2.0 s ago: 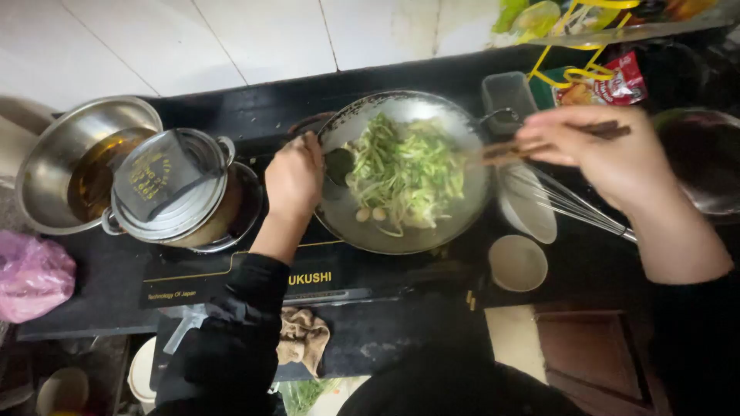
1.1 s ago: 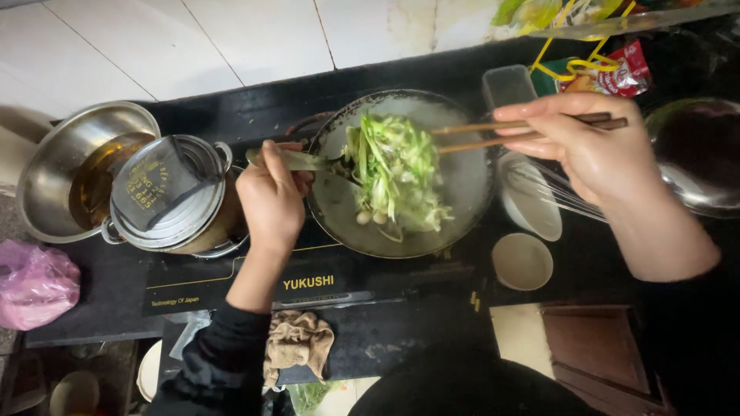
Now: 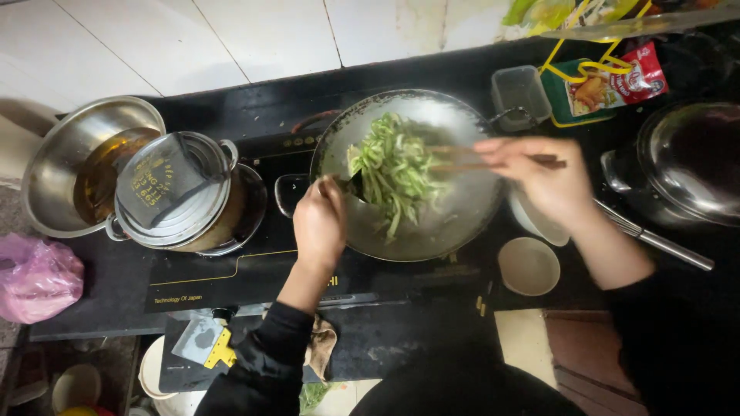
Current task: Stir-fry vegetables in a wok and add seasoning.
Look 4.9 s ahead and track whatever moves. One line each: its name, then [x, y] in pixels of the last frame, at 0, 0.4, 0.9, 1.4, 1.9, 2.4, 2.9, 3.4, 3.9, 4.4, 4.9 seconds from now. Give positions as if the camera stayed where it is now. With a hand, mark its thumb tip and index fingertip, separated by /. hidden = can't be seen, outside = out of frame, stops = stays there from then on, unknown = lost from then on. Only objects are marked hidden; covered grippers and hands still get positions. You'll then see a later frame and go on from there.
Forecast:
wooden chopsticks: [491, 161] [449, 120] [476, 148] [495, 183] [458, 218] [488, 227] [466, 251] [487, 232] [460, 253] [475, 238] [461, 236]
dark metal ladle: [345, 187] [342, 179] [336, 164] [346, 179] [360, 177] [356, 195] [361, 194] stops
sliced green vegetables: [395, 171] [397, 174] [401, 191] [406, 194] [417, 199] stops
left hand: [328, 178]/[335, 186] [337, 179]/[332, 176] [342, 171]/[335, 162] [330, 166]/[333, 188] [357, 190]/[354, 175] [330, 200]/[334, 194] [310, 204]/[330, 193] [309, 212]/[326, 197] [315, 209]/[332, 197] stops
right hand: [499, 155]/[489, 157] [443, 119]/[435, 126] [478, 153]/[467, 155] [494, 182]/[478, 190] [474, 231]/[466, 244] [506, 239]/[494, 256] [487, 252]/[480, 251] [494, 239]/[489, 241] [476, 255]/[472, 254] [485, 242]/[483, 234] [464, 246]/[460, 241]

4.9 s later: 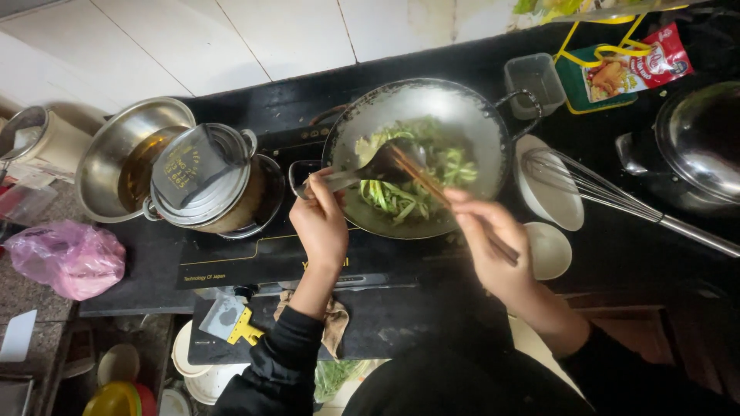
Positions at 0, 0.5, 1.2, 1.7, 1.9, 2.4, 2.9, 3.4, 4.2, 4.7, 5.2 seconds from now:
wooden chopsticks: [453, 205] [448, 213] [438, 199] [433, 210] [430, 215] [415, 213] [553, 114] [485, 132] [549, 113] [492, 123] [528, 97]
dark metal ladle: [363, 172] [347, 166] [340, 159] [336, 156] [335, 157] [336, 175] [332, 175] [345, 153] [322, 169] [335, 152] [334, 164]
sliced green vegetables: [416, 173] [416, 173] [416, 173] [416, 173] [416, 173] [416, 173] [416, 173] [400, 166] [396, 171] [393, 161] [401, 163]
left hand: [316, 178]/[336, 173] [298, 171]/[318, 164] [284, 154]/[307, 153] [286, 149]/[306, 149] [287, 148]/[308, 148] [286, 151]/[308, 161] [317, 148]/[313, 163] [326, 133]/[344, 145] [309, 153]/[309, 158] [303, 143]/[324, 142] [324, 159]/[321, 158]
right hand: [457, 214]/[452, 208] [453, 226]/[446, 223] [447, 225]/[433, 209] [439, 229]/[427, 204] [433, 235]/[420, 212] [426, 238]/[410, 217] [552, 101]/[542, 85] [477, 116]/[480, 112] [539, 95]/[531, 93] [493, 112]/[485, 115] [521, 84]/[511, 73]

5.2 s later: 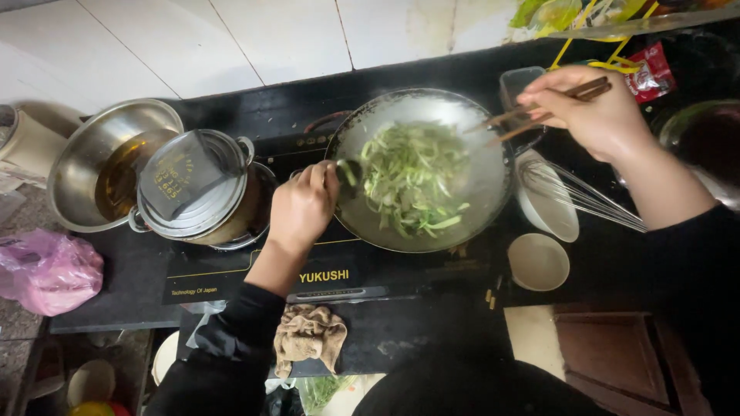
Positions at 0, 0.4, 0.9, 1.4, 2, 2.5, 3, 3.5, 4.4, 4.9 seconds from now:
wooden chopsticks: [541, 112] [490, 155] [488, 143] [497, 157] [473, 175] [455, 169] [484, 172] [479, 163] [466, 237] [449, 246]
dark metal ladle: [342, 174] [357, 181] [378, 176] [346, 163] [380, 168] [363, 138] [363, 172] [345, 183] [382, 194] [386, 218]
sliced green vegetables: [414, 176] [408, 176] [408, 173] [416, 179] [415, 181] [412, 184] [419, 187] [420, 190] [420, 177] [419, 159]
left hand: [332, 169]/[329, 169] [333, 164]/[347, 174] [373, 180]/[368, 180] [331, 162]/[331, 169] [376, 174]/[375, 169] [364, 157]/[365, 141] [369, 194]/[370, 181] [347, 209]/[352, 194] [380, 220]/[385, 213] [387, 253]/[391, 242]
right hand: [534, 99]/[525, 88] [489, 140]/[487, 142] [488, 139]/[484, 151] [496, 158]/[484, 162] [468, 168]/[458, 170] [443, 164]/[435, 174] [479, 169]/[465, 179] [484, 166]/[471, 182] [472, 241]/[464, 262] [448, 267]/[429, 247]

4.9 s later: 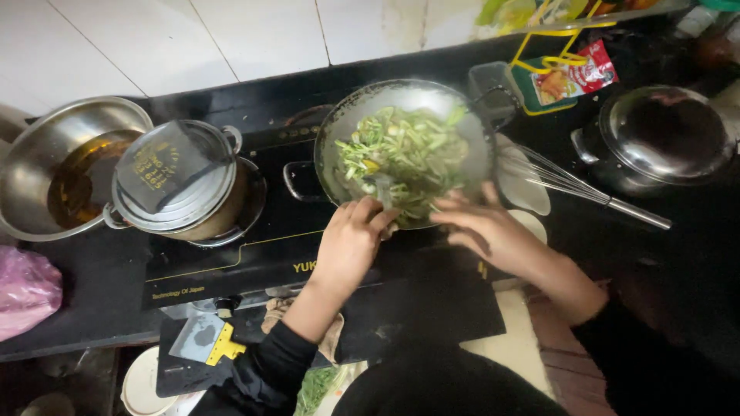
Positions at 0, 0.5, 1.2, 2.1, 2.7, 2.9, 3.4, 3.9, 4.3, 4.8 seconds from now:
dark metal ladle: [384, 196] [374, 221] stops
brown cloth rag: [312, 327] [312, 327] [311, 310] [319, 322] hidden hidden hidden hidden hidden hidden
left hand: [391, 227]/[393, 217] [323, 327]/[312, 290] [308, 301]/[305, 298] [48, 407]/[51, 391] outside outside unknown
right hand: [450, 236]/[430, 218] [565, 294]/[560, 297] [428, 353]/[421, 355] [280, 318]/[282, 305] [295, 301]/[290, 276] [282, 287]/[263, 266] outside outside outside outside

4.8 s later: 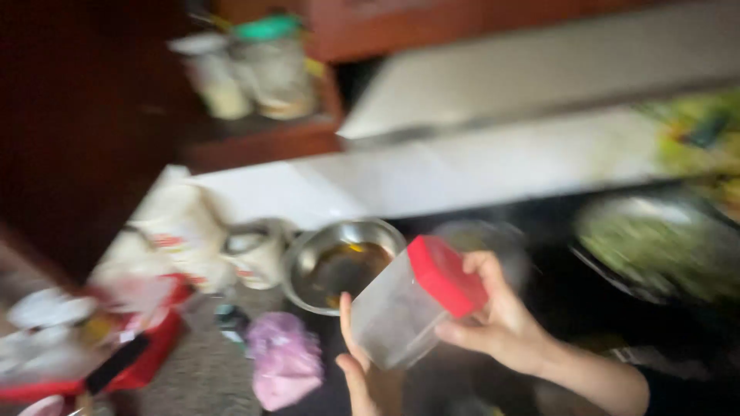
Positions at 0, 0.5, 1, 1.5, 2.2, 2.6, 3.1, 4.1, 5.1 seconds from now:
clear plastic jar: [397, 312] [606, 408] [690, 414] outside outside outside outside [650, 325] [617, 302]
red jar lid: [446, 275] [664, 372] outside outside [604, 379] stops
small white plastic spoon: hidden hidden [725, 401] [725, 401] [694, 415] outside outside [712, 306] [675, 197]
left hand: [340, 354]/[340, 297] [550, 402]/[549, 376] [670, 415]/[636, 387] [614, 406]/[634, 386] [602, 410]/[575, 372] outside/[572, 384] [578, 414]/[559, 383] [606, 328]/[580, 312] [596, 318]/[603, 308]
right hand: [446, 328]/[464, 268] [646, 375]/[618, 336] outside/[732, 389] outside outside/[692, 410] outside/[669, 413] outside/[692, 413] [726, 295]/[727, 302] [703, 190]/[713, 193]

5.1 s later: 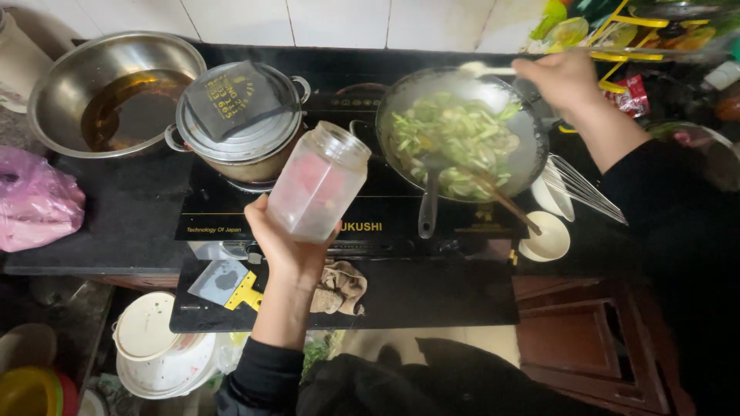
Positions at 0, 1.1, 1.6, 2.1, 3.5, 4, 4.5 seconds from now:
clear plastic jar: [318, 183] [374, 201] [227, 268] outside hidden hidden hidden
red jar lid: [312, 179] [312, 179] [317, 237] [112, 343] hidden hidden hidden
small white plastic spoon: [488, 70] [415, 185] hidden hidden hidden hidden hidden
left hand: [266, 198]/[294, 188] [317, 194]/[356, 191] [196, 253]/[254, 242] outside unknown
right hand: [515, 66]/[524, 73] [445, 163]/[445, 153] [257, 281]/[257, 182] outside [423, 288]/[434, 279] [440, 259]/[459, 261] [449, 271]/[477, 274]

